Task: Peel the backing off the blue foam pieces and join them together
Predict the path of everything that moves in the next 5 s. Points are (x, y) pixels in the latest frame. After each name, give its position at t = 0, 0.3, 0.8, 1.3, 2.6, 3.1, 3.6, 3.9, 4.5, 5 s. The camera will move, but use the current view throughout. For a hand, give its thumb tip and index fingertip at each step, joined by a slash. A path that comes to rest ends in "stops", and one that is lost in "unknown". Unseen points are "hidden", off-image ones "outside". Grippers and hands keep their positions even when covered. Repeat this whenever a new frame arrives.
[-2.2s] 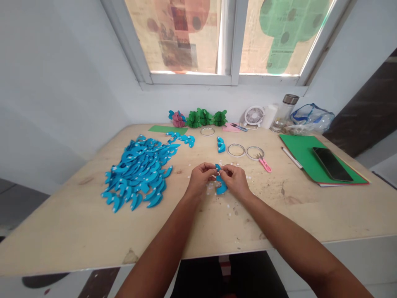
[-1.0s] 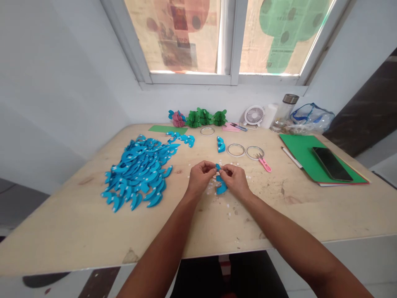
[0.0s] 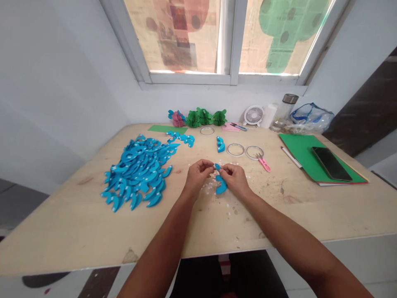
right hand: (220, 171)/(218, 173) (220, 171)/(218, 173) (220, 170)/(219, 174) (220, 171)/(218, 174) (217, 177)/(215, 178) (217, 177)/(215, 180) (216, 179)/(215, 182) (216, 177)/(215, 180) (214, 175)/(215, 179) (215, 174)/(217, 177)

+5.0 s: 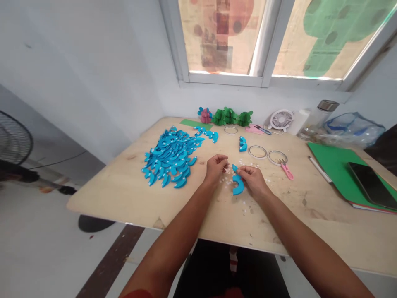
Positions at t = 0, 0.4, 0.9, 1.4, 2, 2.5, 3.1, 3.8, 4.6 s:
curved blue foam piece with white dots: hidden hidden hidden hidden hidden (185, 169) (181, 167) (238, 172) (237, 177)
left hand: (229, 162)/(228, 160) (212, 164)/(213, 167) (183, 179)/(183, 179) (183, 179)/(182, 179) (181, 180)/(181, 180) (185, 173)/(184, 172) (180, 164)/(181, 164) (237, 173)/(234, 174) (235, 178)/(232, 179)

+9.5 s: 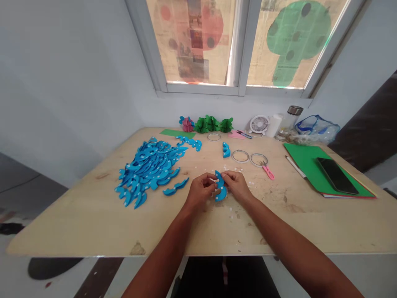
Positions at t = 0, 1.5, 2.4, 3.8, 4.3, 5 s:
left hand: (218, 187)/(218, 181) (220, 187)/(218, 181) (224, 188)/(222, 181) (222, 178)/(218, 178) (219, 179)/(216, 183) (219, 175)/(216, 180)

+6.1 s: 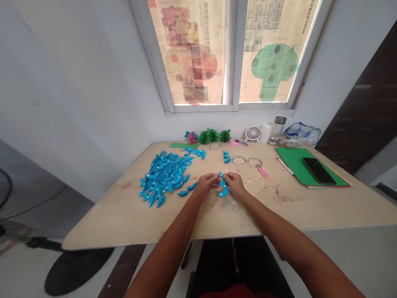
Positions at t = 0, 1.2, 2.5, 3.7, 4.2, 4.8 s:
stack of joined blue foam pieces: (223, 185) (229, 176) (225, 171) (224, 170) (227, 168) (228, 167)
curved blue foam piece with white dots: (223, 184) (229, 176) (225, 170) (224, 169) (227, 167) (228, 166)
left hand: (219, 176)/(220, 178) (228, 174)/(226, 173) (225, 172)/(223, 169) (224, 172)/(222, 168) (227, 175)/(226, 173) (229, 175)/(227, 176)
right hand: (223, 176)/(223, 180) (228, 169)/(228, 172) (227, 170)/(226, 173) (224, 172)/(225, 173) (226, 171)/(226, 172) (229, 168)/(229, 171)

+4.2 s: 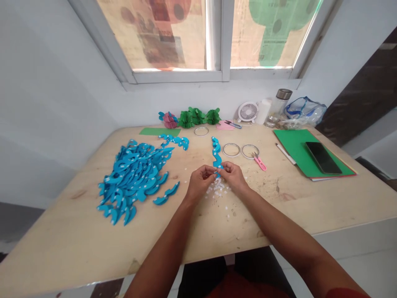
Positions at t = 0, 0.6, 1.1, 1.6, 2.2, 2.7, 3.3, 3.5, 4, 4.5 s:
stack of joined blue foam pieces: (218, 165) (220, 164) (218, 167) (215, 169) (217, 177) (218, 179) (218, 181) (218, 181) (217, 180) (221, 175)
curved blue foam piece with white dots: (218, 164) (220, 163) (218, 166) (215, 168) (216, 176) (217, 178) (217, 180) (217, 180) (217, 179) (220, 175)
left hand: (219, 176)/(216, 172) (221, 176)/(218, 176) (219, 180)/(216, 182) (211, 171)/(212, 169) (215, 174)/(215, 173) (213, 172)/(214, 168) (211, 171)/(213, 170) (211, 171)/(213, 170) (211, 171)/(212, 170) (207, 172)/(210, 173)

